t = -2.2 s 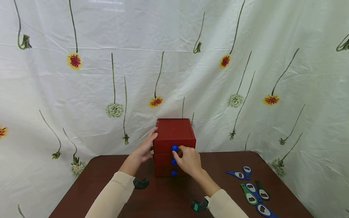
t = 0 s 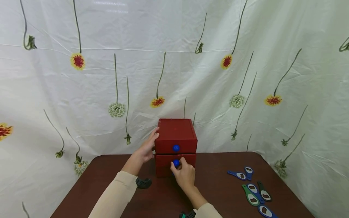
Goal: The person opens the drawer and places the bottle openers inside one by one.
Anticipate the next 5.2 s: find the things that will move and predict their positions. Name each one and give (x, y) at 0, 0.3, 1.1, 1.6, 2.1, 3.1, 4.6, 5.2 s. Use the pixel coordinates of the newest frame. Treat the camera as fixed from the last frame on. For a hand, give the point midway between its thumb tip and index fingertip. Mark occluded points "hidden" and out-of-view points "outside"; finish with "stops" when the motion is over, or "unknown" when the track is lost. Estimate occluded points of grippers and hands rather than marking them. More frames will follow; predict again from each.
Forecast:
red drawer with blue knob: (173, 161) (174, 161) (174, 162) (174, 163) (175, 163) (176, 165) (177, 169) (177, 171)
right hand: (168, 165) (168, 165) (168, 167) (168, 169) (168, 170) (169, 174) (169, 181) (169, 184)

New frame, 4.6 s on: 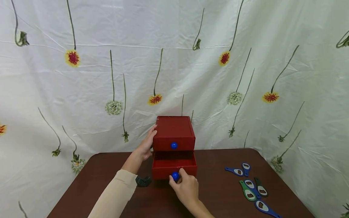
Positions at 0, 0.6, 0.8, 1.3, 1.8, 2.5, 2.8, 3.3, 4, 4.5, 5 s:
red drawer with blue knob: (174, 167) (174, 168) (174, 169) (175, 169) (175, 171) (175, 173) stops
right hand: (167, 178) (167, 181) (168, 182) (168, 184) (167, 186) (167, 191) (167, 194) (169, 196) (188, 173) (215, 168) (236, 176)

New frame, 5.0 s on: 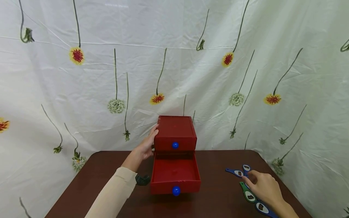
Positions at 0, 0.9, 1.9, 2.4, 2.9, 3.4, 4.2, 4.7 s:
blue bottle opener: (264, 210) (262, 207) (259, 199) (257, 195) (240, 184) (229, 178) (212, 162) (191, 154)
right hand: (237, 177) (251, 202) unknown

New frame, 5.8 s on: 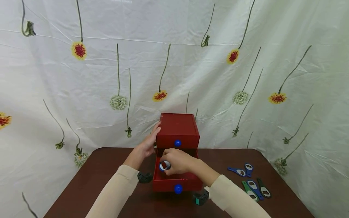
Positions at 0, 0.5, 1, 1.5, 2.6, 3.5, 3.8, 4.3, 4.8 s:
blue bottle opener: (166, 166) (168, 161) (171, 156) stops
green bottle opener: (250, 193) (250, 193) (250, 193) (250, 193) (250, 193) (250, 193) (250, 193) (250, 194) (245, 186)
right hand: (156, 167) (156, 161) (164, 160) (181, 156) (211, 160) (232, 179) (234, 183) (233, 183) (232, 184)

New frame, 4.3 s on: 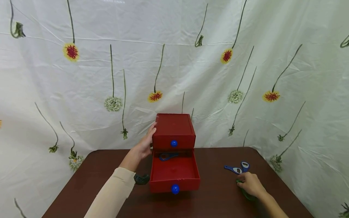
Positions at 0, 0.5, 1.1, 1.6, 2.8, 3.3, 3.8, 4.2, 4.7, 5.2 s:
green bottle opener: (245, 192) (240, 185) (233, 171) (226, 163) (179, 158) (171, 163) (175, 165) (179, 162) stops
right hand: (229, 181) (228, 183) (223, 173) (214, 164) (167, 160) (160, 165) (167, 162) (178, 158) (187, 156) (196, 156)

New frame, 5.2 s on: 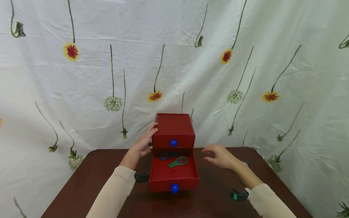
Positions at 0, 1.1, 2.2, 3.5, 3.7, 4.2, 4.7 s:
blue bottle opener: (248, 183) (248, 183) (246, 180) (233, 169) (229, 166) (223, 162) (213, 156)
right hand: (196, 155) (218, 160) (233, 180) (222, 169) (219, 167) (212, 163) (201, 157)

